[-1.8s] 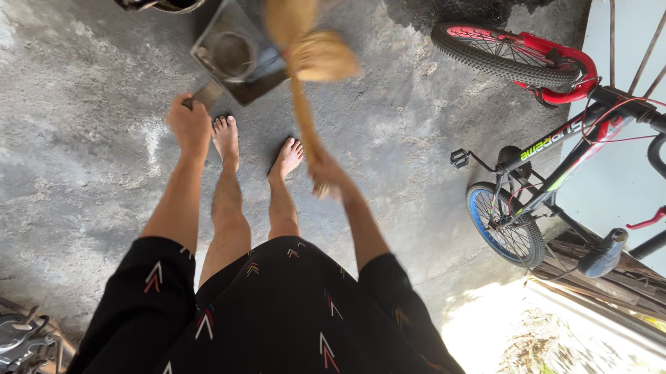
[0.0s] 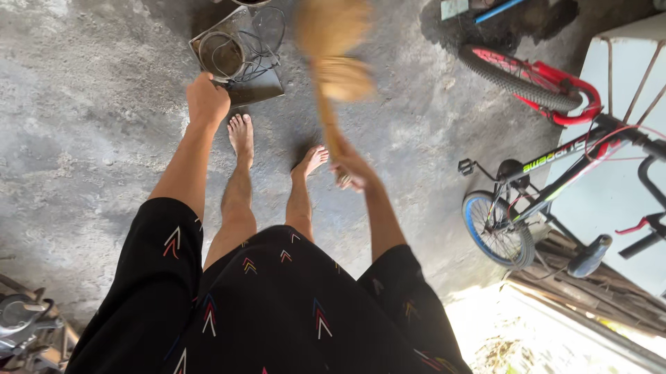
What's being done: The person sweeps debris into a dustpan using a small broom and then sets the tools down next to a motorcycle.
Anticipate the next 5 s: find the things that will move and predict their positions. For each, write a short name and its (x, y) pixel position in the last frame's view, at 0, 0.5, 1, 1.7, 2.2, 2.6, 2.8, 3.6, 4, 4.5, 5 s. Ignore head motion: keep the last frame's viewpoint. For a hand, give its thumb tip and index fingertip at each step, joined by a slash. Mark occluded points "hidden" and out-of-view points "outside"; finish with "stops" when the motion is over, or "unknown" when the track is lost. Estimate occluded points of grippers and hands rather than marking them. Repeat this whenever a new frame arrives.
straw hand broom: (322, 88) (384, 118) (262, 83) (415, 93) (280, 92) (404, 107) (349, 100) (327, 120) (103, 37) (296, 147) (95, 43)
metal dustpan holding wire scraps: (235, 60) (212, 60) (173, 44) (193, 46) (197, 44) (187, 48) (190, 46) (93, 12) outside outside outside
left hand: (217, 88)/(211, 79) (135, 112)/(136, 101) (104, 76)/(104, 66) (151, 74)/(145, 64) (149, 78)/(140, 67) (155, 75)/(150, 68) (158, 73)/(154, 65) outside outside outside outside
right hand: (334, 168)/(339, 138) (444, 256)/(439, 220) (308, 176)/(308, 143) (395, 161)/(399, 143) (365, 216)/(358, 185) (381, 188)/(388, 168) (314, 168)/(324, 148) (305, 214)/(316, 191) (131, 180)/(145, 147) (281, 262)/(292, 237) (100, 179)/(120, 143)

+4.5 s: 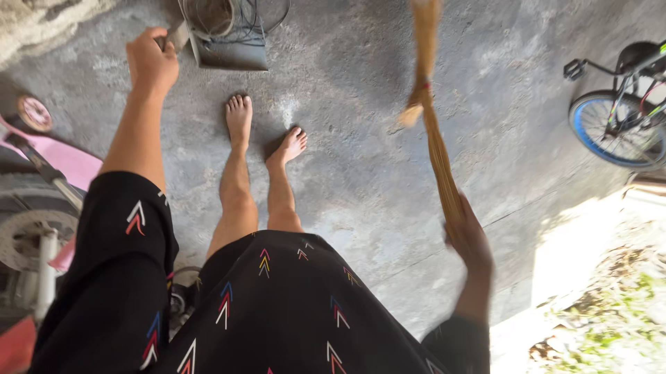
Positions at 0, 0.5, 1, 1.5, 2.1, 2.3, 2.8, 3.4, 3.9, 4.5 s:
straw hand broom: (429, 109) (268, 76) (386, 116) (225, 72) (475, 124) (421, 101) (529, 181) (614, 133) outside (650, 24)
metal dustpan holding wire scraps: (223, 31) (219, 31) (184, 38) (169, 39) (284, 55) (332, 62) (405, 90) (542, 50) (612, 25) (655, 3)
left hand: (174, 43)/(169, 34) (177, 44)/(173, 35) (103, 71)/(105, 62) (137, 64)/(136, 61) (216, 79)/(216, 71) (272, 86)/(271, 78) (345, 94)/(345, 85) (498, 54)/(498, 49) (566, 36)/(565, 28) (612, 13)/(607, 9)
right hand: (444, 214)/(443, 191) (296, 182)/(304, 150) (400, 235)/(406, 201) (284, 188)/(283, 154) (431, 201)/(437, 182) (400, 165)/(398, 152) (503, 297)/(504, 265) (552, 213)/(560, 201) (644, 135)/(659, 122) (600, 87)/(609, 74)

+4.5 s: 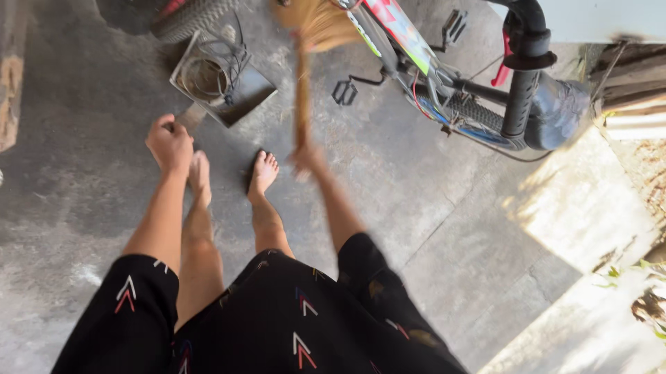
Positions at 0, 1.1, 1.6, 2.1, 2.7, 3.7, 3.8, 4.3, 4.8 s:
straw hand broom: (303, 57) (291, 104) (279, 71) (336, 50) (268, 110) (322, 79) (324, 55) (319, 110) (276, 94)
left hand: (175, 124)/(174, 118) (187, 112)/(187, 110) (183, 117)/(180, 111) (183, 117)/(180, 110) (182, 120)/(179, 113) (173, 123)/(137, 107) (162, 128)/(125, 107) (133, 147)/(123, 134) (192, 196)/(178, 176)
right hand: (292, 156)/(309, 126) (326, 281)/(334, 232) (285, 170)/(293, 140) (341, 180)/(355, 142) (303, 271)/(308, 224) (327, 192)/(340, 159) (308, 164)/(323, 131) (359, 225)/(364, 191) (299, 170)/(298, 156)

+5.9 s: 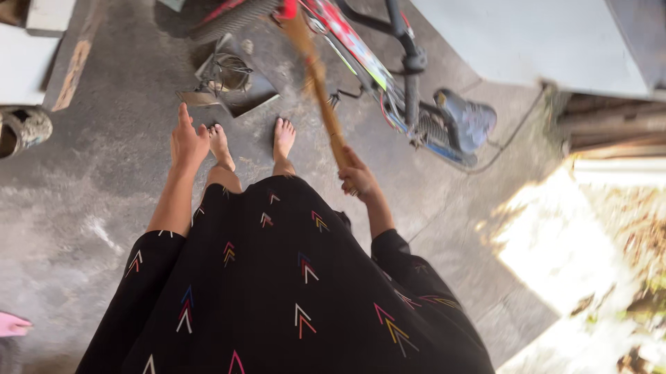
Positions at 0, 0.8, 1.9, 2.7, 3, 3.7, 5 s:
straw hand broom: (316, 81) (295, 96) (418, 202) (311, 114) (330, 93) (332, 81) (272, 86)
left hand: (204, 127)/(181, 102) (229, 130)/(219, 108) (278, 164)/(275, 148) (239, 163)/(234, 150) (220, 157)/(216, 145) (228, 106)/(227, 91) (209, 109)/(206, 94)
right hand: (340, 172)/(344, 146) (317, 177)/(320, 149) (395, 239)/(401, 232) (340, 199)/(348, 170) (320, 141)/(332, 123) (323, 121)/(325, 112) (335, 138)/(325, 118)

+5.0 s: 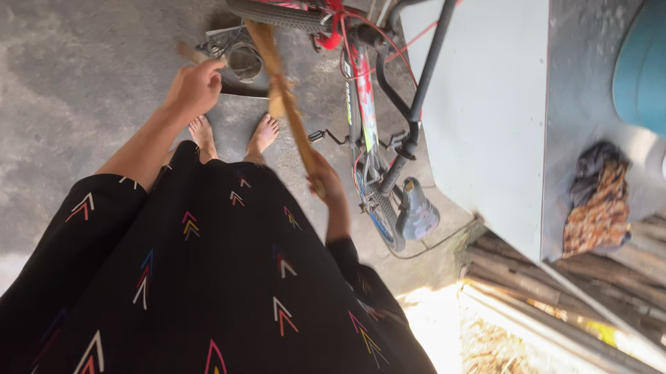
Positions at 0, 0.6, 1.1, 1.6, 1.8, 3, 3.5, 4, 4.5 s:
straw hand broom: (283, 96) (258, 82) (314, 108) (278, 137) (329, 224) (335, 246) (263, 108) (328, 120) (271, 84)
left hand: (218, 79)/(224, 66) (212, 83)/(220, 73) (175, 77)/(184, 66) (232, 129)/(240, 119) (276, 159)/(284, 152) (259, 158)/(266, 150) (213, 101)/(222, 91) (197, 70)/(203, 59) (190, 75)/(192, 63)
right hand: (311, 171)/(311, 150) (271, 134)/(266, 133) (268, 151)/(289, 145) (265, 239)/(280, 220) (292, 310)/(306, 292) (295, 269)/(308, 259) (238, 156)/(255, 143) (292, 156)/(313, 144) (289, 161)/(295, 140)

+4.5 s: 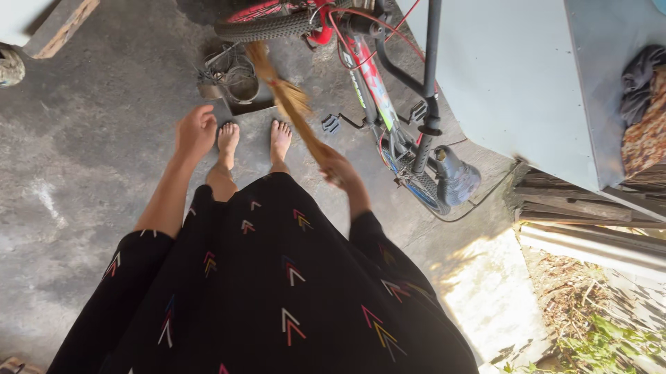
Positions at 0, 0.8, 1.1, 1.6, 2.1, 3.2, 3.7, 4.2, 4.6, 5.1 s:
straw hand broom: (283, 99) (285, 92) (289, 89) (218, 90) (18, 103) (73, 124) (71, 118) (107, 133) (71, 109) (30, 99)
metal dustpan holding wire scraps: (239, 81) (237, 76) (224, 81) (116, 100) (72, 95) (59, 101) (59, 101) (59, 101) (59, 101) (39, 93)
left hand: (213, 117)/(210, 106) (209, 84)/(205, 91) (159, 112)/(161, 119) (20, 130)/(23, 137) outside outside outside outside outside outside
right hand: (321, 165)/(320, 143) (330, 163)/(331, 140) (327, 163)/(334, 139) (232, 134)/(238, 118) (92, 162)/(103, 146) (175, 208)/(175, 180) (88, 153)/(101, 151) (181, 226)/(192, 196) (105, 142)/(108, 157) (88, 206)/(110, 170)

